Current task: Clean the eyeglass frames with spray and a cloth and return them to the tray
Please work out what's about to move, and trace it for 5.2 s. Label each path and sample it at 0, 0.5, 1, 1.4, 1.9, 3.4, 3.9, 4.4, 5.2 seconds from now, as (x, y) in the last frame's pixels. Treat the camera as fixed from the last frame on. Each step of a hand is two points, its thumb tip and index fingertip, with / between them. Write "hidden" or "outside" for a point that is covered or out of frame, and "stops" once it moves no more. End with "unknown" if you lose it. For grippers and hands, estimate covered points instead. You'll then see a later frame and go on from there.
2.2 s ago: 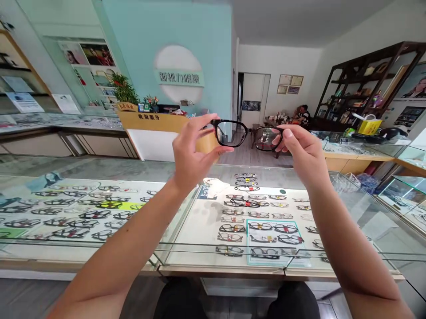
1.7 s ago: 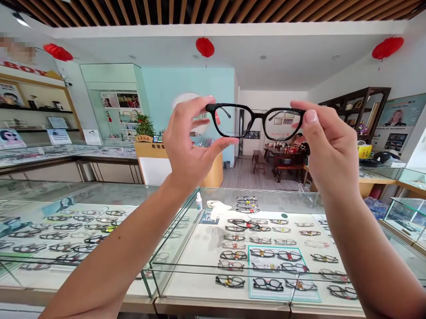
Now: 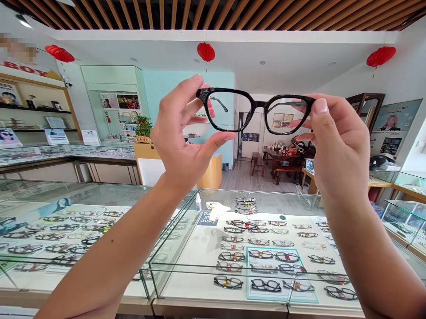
thick black-rimmed eyeglasses: (257, 111) (251, 161) (246, 196) (245, 197) (245, 197) (247, 200) (248, 208) (249, 207) (254, 195)
left hand: (239, 163)/(200, 82) (240, 179)/(223, 147) (241, 210)/(232, 194) (242, 214)/(234, 198) (242, 212)/(234, 200) (243, 212)/(238, 202) (244, 221)/(244, 208) (244, 216)/(242, 204) (254, 199)/(251, 202)
right hand: (325, 108)/(298, 103) (280, 155)/(274, 152) (262, 196)/(260, 197) (262, 199)/(258, 201) (261, 201)/(257, 205) (261, 201)/(256, 205) (252, 214)/(249, 215) (252, 214)/(251, 214) (261, 204)/(260, 199)

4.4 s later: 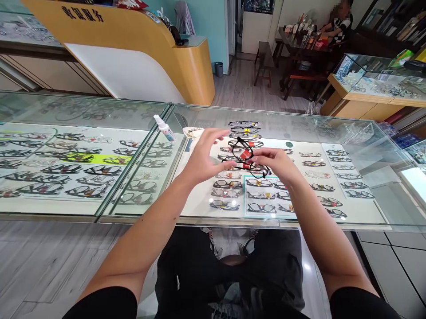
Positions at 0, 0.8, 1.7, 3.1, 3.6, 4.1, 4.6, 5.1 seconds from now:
thick black-rimmed eyeglasses: (249, 159) (266, 137) (250, 155) (245, 157) stops
thin dark-rimmed eyeglasses with red tag: (249, 143) (249, 143) (249, 143) (252, 131) (251, 135) (247, 143) (249, 145) (248, 139)
left hand: (238, 164)/(234, 142) (259, 136)/(252, 138) (242, 151)/(241, 153) (250, 131)/(248, 132) (248, 142)/(243, 143) (244, 147)/(240, 148) (246, 149)/(244, 149) (239, 144)/(238, 145)
right hand: (251, 159)/(249, 156) (271, 145)/(270, 135) (281, 134)/(284, 135) (275, 136)/(279, 141) (261, 143)/(266, 147) (252, 152)/(258, 157) (251, 152)/(252, 154) (266, 141)/(266, 142)

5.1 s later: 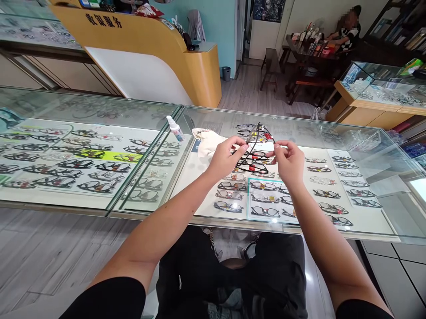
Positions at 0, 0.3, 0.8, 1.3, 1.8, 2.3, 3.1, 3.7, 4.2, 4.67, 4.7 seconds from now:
thin dark-rimmed eyeglasses with red tag: (256, 142) (256, 140) (261, 149) (261, 143) (261, 143) (265, 141) (251, 117) (274, 139) (282, 134) (286, 130) (286, 130)
left hand: (247, 146)/(246, 147) (248, 148)/(247, 150) (257, 158)/(255, 159) (252, 152)/(252, 153) (251, 151)/(250, 153) (252, 151)/(251, 152) (236, 134)/(234, 134) (257, 153)/(255, 153) (206, 122)/(208, 119) unknown
right hand: (274, 144)/(274, 145) (278, 144)/(282, 139) (263, 153)/(270, 153) (264, 152)/(271, 154) (263, 153)/(269, 147) (261, 154)/(271, 138) (276, 146)/(292, 137) (250, 161)/(251, 153) (259, 156)/(255, 149) (267, 153)/(261, 150) (268, 153)/(262, 149)

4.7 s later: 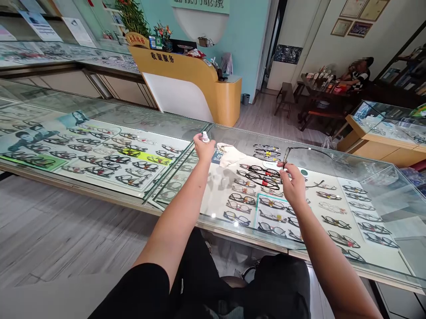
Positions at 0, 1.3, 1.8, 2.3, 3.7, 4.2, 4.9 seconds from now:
thin dark-rimmed eyeglasses with red tag: (300, 153) (293, 152) (290, 158) (289, 158) (283, 161) (288, 160) (297, 156)
small white spray bottle: (205, 140) (238, 156) (248, 157) (248, 157) (260, 175) (230, 139) (206, 141)
left hand: (213, 144)/(204, 135) (228, 133)/(236, 163) (234, 132)/(250, 160) (240, 135)/(251, 163) (275, 176)/(267, 184) (237, 140)/(231, 141) (210, 143)/(207, 139)
right hand: (282, 170)/(277, 167) (285, 169)/(276, 168) (284, 168)/(275, 168) (283, 169)/(274, 170) (282, 169)/(273, 169) (289, 165)/(280, 164) (293, 164)/(284, 163)

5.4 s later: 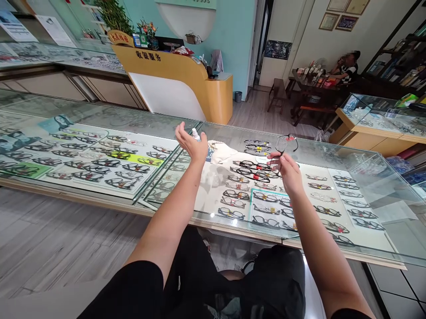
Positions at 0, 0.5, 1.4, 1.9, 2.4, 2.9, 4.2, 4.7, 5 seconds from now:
thin dark-rimmed eyeglasses with red tag: (284, 149) (283, 149) (283, 148) (283, 149) (281, 148) (269, 154) (261, 168) stops
cream cleaning cloth: (222, 152) (224, 152) (224, 150) (221, 153) (222, 145) (245, 157) (251, 164) stops
left hand: (202, 136)/(186, 124) (227, 159)/(226, 152) (222, 147)/(219, 148) (224, 148)/(219, 152) (221, 131)/(218, 135) (247, 146)/(246, 146) (264, 162)/(257, 164) stops
right hand: (280, 156)/(272, 156) (279, 156)/(271, 157) (278, 157)/(270, 158) (278, 157)/(271, 158) (278, 157)/(270, 159) (272, 161)/(262, 167) (258, 172)/(252, 184) (264, 168)/(257, 179) (260, 171)/(255, 185)

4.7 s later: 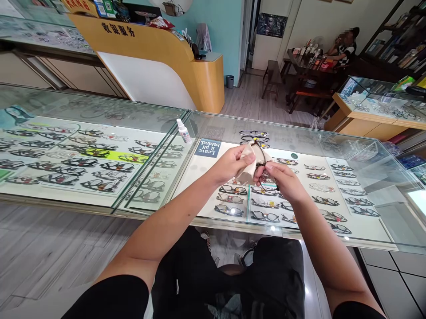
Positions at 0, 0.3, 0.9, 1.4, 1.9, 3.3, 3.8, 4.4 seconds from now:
left hand: (261, 157)/(258, 160) (265, 158)/(256, 159) (266, 173)/(262, 156) (262, 154)/(254, 160) (266, 165)/(256, 160) (267, 166)/(257, 158) (259, 150)/(253, 161) (260, 151)/(255, 162)

